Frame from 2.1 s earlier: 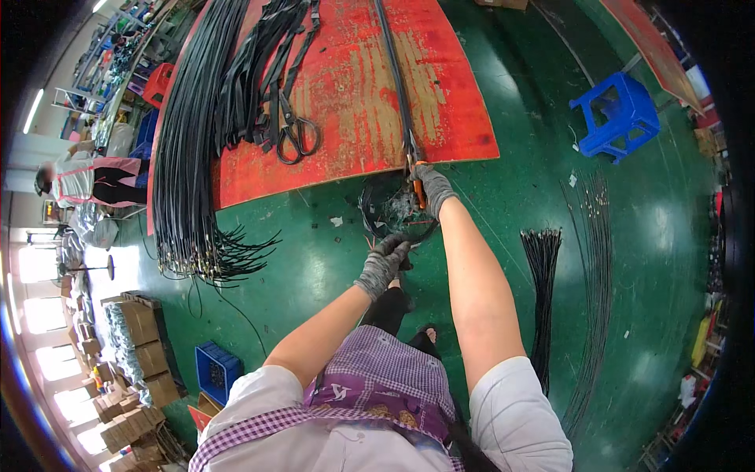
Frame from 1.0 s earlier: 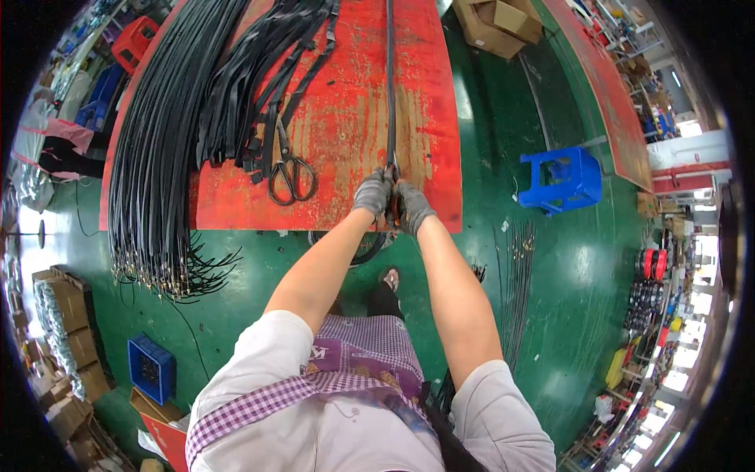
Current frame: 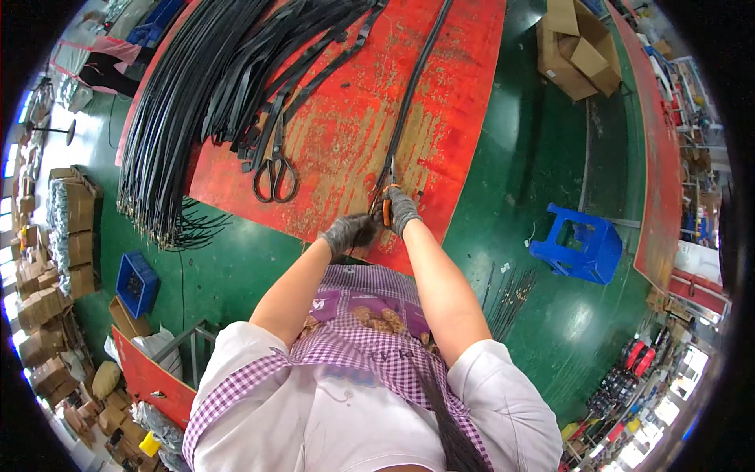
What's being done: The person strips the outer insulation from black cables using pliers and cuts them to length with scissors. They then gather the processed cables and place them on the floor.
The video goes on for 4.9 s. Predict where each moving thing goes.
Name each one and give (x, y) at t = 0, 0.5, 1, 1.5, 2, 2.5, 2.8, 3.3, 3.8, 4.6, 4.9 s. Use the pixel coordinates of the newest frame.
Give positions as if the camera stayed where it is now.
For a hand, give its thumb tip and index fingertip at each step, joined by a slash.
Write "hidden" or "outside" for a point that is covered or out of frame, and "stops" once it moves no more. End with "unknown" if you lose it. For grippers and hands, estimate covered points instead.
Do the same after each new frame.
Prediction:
orange-handled pliers: (388, 198) (393, 200) (393, 200) (394, 199) (393, 196) (413, 193) (409, 192) stops
long black sheathed cable: (409, 97) (438, 40) (440, 46) (447, 44) (443, 50) (438, 95) (431, 88) (447, 52) (447, 45) stops
left hand: (370, 222)/(377, 220) (375, 204)/(377, 204) (371, 204)/(374, 203) (370, 200)/(375, 203) (366, 201)/(371, 201) (403, 170)/(402, 168) (405, 174)/(402, 171) (400, 173)/(396, 174) (399, 180)/(394, 178) (361, 266)/(356, 256) (341, 266)/(333, 256)
right hand: (389, 187)/(384, 194) (395, 186)/(394, 193) (394, 187)/(392, 195) (394, 185)/(391, 192) (398, 181)/(390, 189) (420, 184)/(412, 189) (409, 185)/(402, 186) (402, 181)/(395, 187) (401, 185)/(397, 190) (403, 180)/(400, 189) (410, 179)/(405, 189)

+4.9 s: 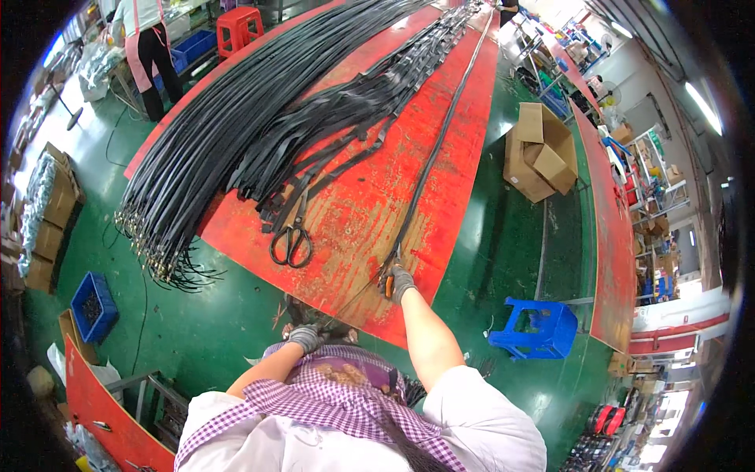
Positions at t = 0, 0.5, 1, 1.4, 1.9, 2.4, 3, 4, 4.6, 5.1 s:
orange-handled pliers: (390, 277) (391, 277) (390, 276) (389, 277) (388, 277) (394, 290) (343, 238) stops
large black scissors: (295, 234) (295, 234) (295, 234) (295, 234) (295, 234) (295, 234) (295, 233) (378, 354) (370, 315) (370, 316)
long black sheathed cable: (435, 151) (432, 156) (436, 151) (440, 148) (433, 160) (426, 172) (430, 138) (410, 235) (404, 237) (405, 237)
left hand: (328, 336)/(320, 328) (311, 332)/(307, 325) (356, 329)/(356, 320) (374, 312)/(365, 300) (342, 332)/(337, 323) (332, 335)/(329, 329) (321, 345)/(324, 340) (333, 359)/(332, 355) (334, 361)/(336, 358) (338, 352)/(341, 350)
right hand: (393, 264)/(388, 272) (394, 261)/(388, 271) (392, 263)/(388, 272) (388, 265)/(386, 272) (388, 264)/(384, 269) (396, 291)/(387, 290) (298, 256)/(315, 236) (376, 347)/(375, 351) (369, 305)/(363, 316) (369, 304)/(365, 318)

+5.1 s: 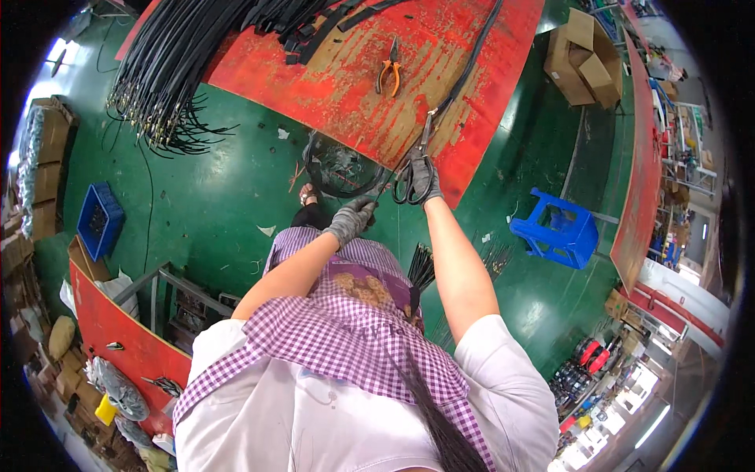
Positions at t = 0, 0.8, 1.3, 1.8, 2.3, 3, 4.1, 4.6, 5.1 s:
large black scissors: (419, 162) (412, 161) (409, 161) (412, 160) (410, 160) (410, 161) (413, 163) (402, 165) (402, 168)
long black sheathed cable: (462, 80) (452, 89) (471, 46) (493, 28) (496, 31) (489, 34) (474, 72) (440, 108) (441, 112)
left hand: (373, 207)/(375, 204) (385, 203)/(388, 205) (387, 211)/(385, 219) (385, 205)/(386, 202) (382, 207)/(384, 203) (376, 210)/(385, 206) (384, 213)/(385, 211) (376, 213)/(380, 214) (374, 214)/(376, 213)
right hand: (416, 149)/(408, 166) (422, 149)/(408, 161) (416, 149)/(403, 160) (413, 151)/(402, 161) (409, 151)/(400, 161) (411, 150)/(401, 163) (415, 155)/(406, 165) (402, 157)/(393, 170) (401, 158)/(394, 169)

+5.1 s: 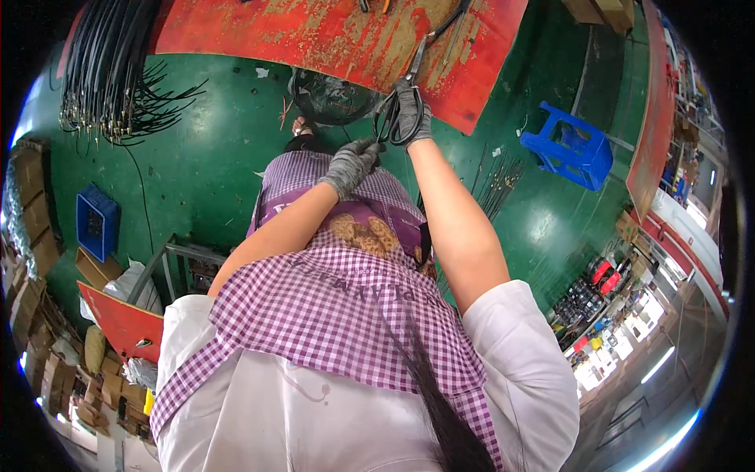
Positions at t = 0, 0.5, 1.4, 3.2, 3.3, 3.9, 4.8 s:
orange-handled pliers: (375, 5) (375, 5) (375, 5) (456, 63) (456, 65) (446, 89) (448, 75)
large black scissors: (406, 94) (424, 103) outside outside stops
long black sheathed cable: (445, 27) (442, 22) outside outside outside (471, 6) outside
left hand: (379, 149)/(381, 147) (361, 139)/(358, 131) (449, 37)/(439, 29) (451, 49)/(449, 44) (445, 55)/(442, 51) (439, 61)/(435, 58) (435, 56)/(424, 61)
right hand: (402, 82)/(396, 95) (410, 98)/(411, 101) outside (457, 60)/(452, 65) (455, 63)/(450, 70) (442, 89)/(439, 94) (443, 79)/(438, 79)

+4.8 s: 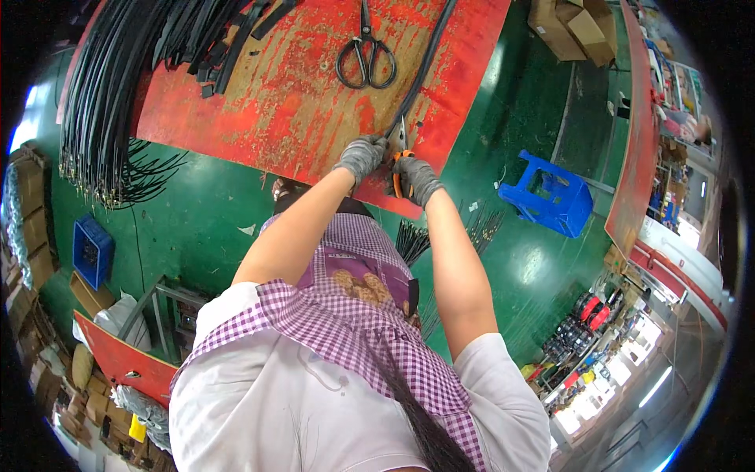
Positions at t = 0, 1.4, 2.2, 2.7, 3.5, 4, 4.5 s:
orange-handled pliers: (401, 157) (394, 157) (388, 149) (389, 152) (390, 151) (389, 152) (381, 145)
long black sheathed cable: (422, 71) (457, 5) (449, 3) (445, 11) (426, 37) outside outside
left hand: (386, 140)/(379, 143) (379, 140)/(377, 141) (367, 159)/(371, 159) (367, 158)/(369, 162) (357, 164)/(358, 164) (351, 163)/(347, 160) (357, 150)/(356, 147)
right hand: (393, 164)/(390, 164) (384, 165)/(380, 163) (379, 151)/(378, 156) (380, 155)/(379, 155) (382, 153)/(382, 155) (377, 149)/(377, 150) (375, 149)/(375, 151)

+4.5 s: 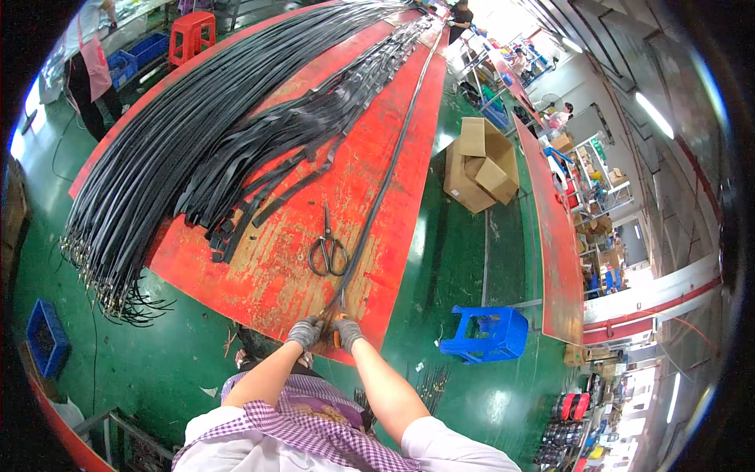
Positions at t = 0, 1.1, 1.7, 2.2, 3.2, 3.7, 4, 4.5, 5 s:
long black sheathed cable: (387, 179) (388, 186) (385, 189) (407, 190) (384, 182) (388, 189) (389, 194) (390, 202) (380, 198)

